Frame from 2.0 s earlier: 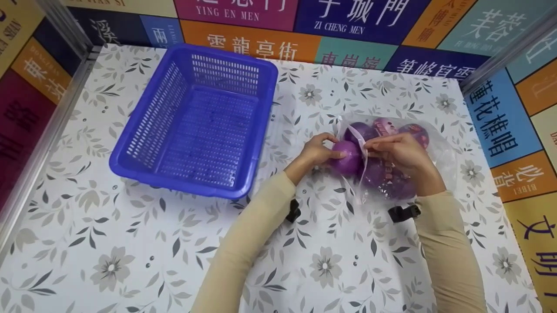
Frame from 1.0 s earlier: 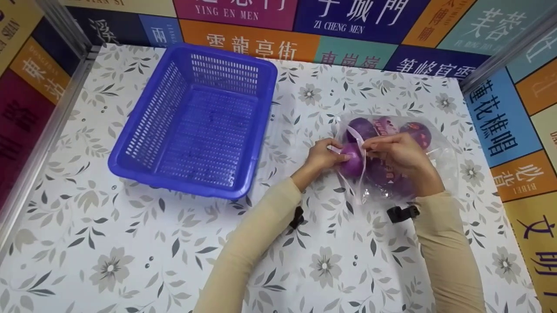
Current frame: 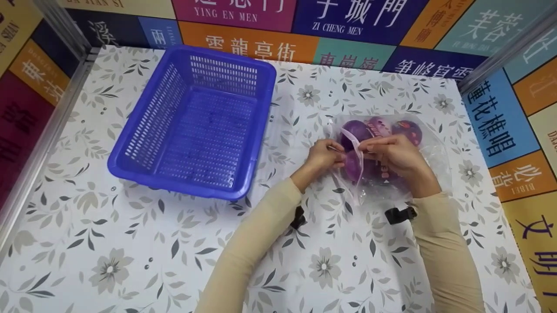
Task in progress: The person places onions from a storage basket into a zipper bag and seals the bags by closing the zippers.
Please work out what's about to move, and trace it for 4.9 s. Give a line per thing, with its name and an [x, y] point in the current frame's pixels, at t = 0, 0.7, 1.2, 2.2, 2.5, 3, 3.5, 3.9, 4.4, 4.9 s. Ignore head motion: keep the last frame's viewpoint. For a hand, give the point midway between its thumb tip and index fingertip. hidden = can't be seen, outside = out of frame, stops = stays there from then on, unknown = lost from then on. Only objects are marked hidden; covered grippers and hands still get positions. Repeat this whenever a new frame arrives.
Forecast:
purple onion: [353, 164] [352, 169] [355, 174] [362, 179] [362, 180] [365, 179] [367, 178] [370, 178] [368, 178] [363, 180]
left hand: [349, 150] [329, 127] [328, 126] [331, 135] [333, 136] stops
right hand: [368, 143] [369, 146] [373, 152] [378, 158] [379, 158] [380, 158] [383, 156] [387, 156] [388, 155] [391, 140]

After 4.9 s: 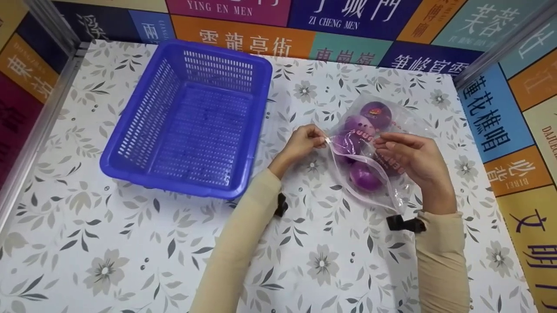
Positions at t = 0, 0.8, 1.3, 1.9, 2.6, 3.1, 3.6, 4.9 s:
clear zipper bag: [379, 150] [378, 148] [376, 145] [376, 136] [374, 133] [372, 131] [371, 132] [369, 128]
right hand: [388, 136] [362, 149] [355, 159] [355, 150] [343, 138] [342, 136] [340, 135] [349, 142]

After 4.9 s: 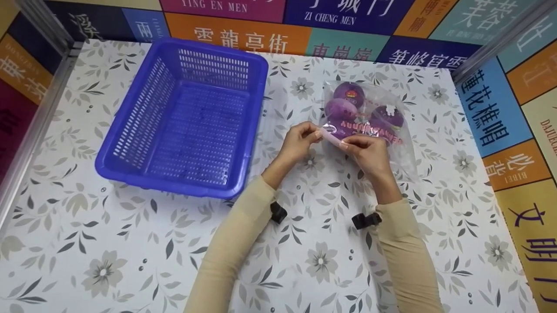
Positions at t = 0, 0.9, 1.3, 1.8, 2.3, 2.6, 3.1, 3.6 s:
left hand: [327, 130] [319, 127] [313, 125] [311, 125] [310, 126] [307, 126] stops
right hand: [347, 139] [363, 146] [377, 149] [388, 151] [394, 155] [398, 157] [406, 162] [409, 163]

